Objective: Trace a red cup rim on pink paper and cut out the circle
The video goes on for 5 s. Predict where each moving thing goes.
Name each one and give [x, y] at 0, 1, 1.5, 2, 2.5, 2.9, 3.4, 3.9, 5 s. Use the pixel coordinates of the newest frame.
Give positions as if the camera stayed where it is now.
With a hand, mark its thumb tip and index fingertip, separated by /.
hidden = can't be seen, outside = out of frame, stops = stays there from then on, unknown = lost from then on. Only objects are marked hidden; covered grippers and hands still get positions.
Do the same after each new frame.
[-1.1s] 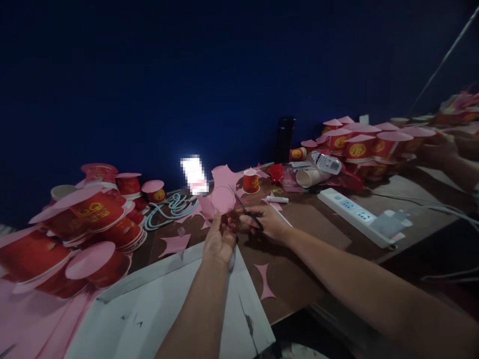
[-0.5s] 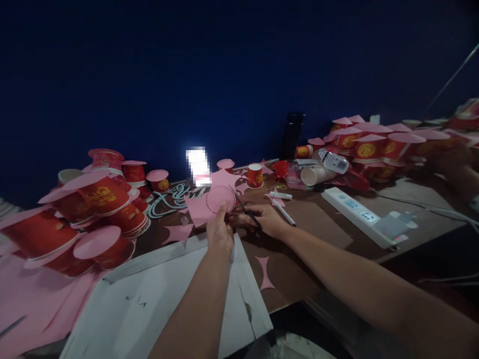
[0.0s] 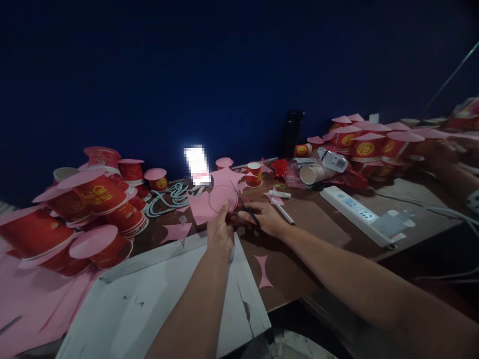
left hand: [230, 201]/[229, 206] [227, 201]/[227, 206] [225, 200]/[225, 207] [225, 200]/[224, 208] [224, 200]/[223, 208] [224, 201]/[221, 207] [222, 200]/[220, 208] [221, 200]/[218, 209] [223, 200]/[219, 214]

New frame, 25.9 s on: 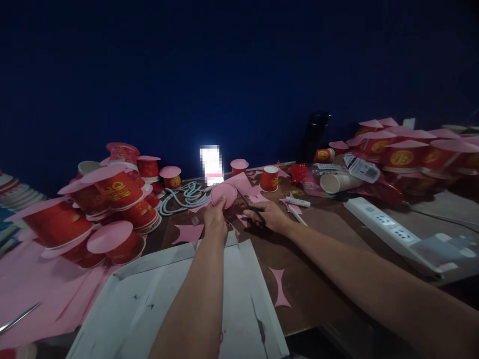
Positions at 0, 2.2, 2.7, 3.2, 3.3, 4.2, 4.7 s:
pink paper with traced circle: [223, 195] [234, 194] stops
left hand: [225, 193]/[223, 195] [238, 200]/[235, 199] unknown

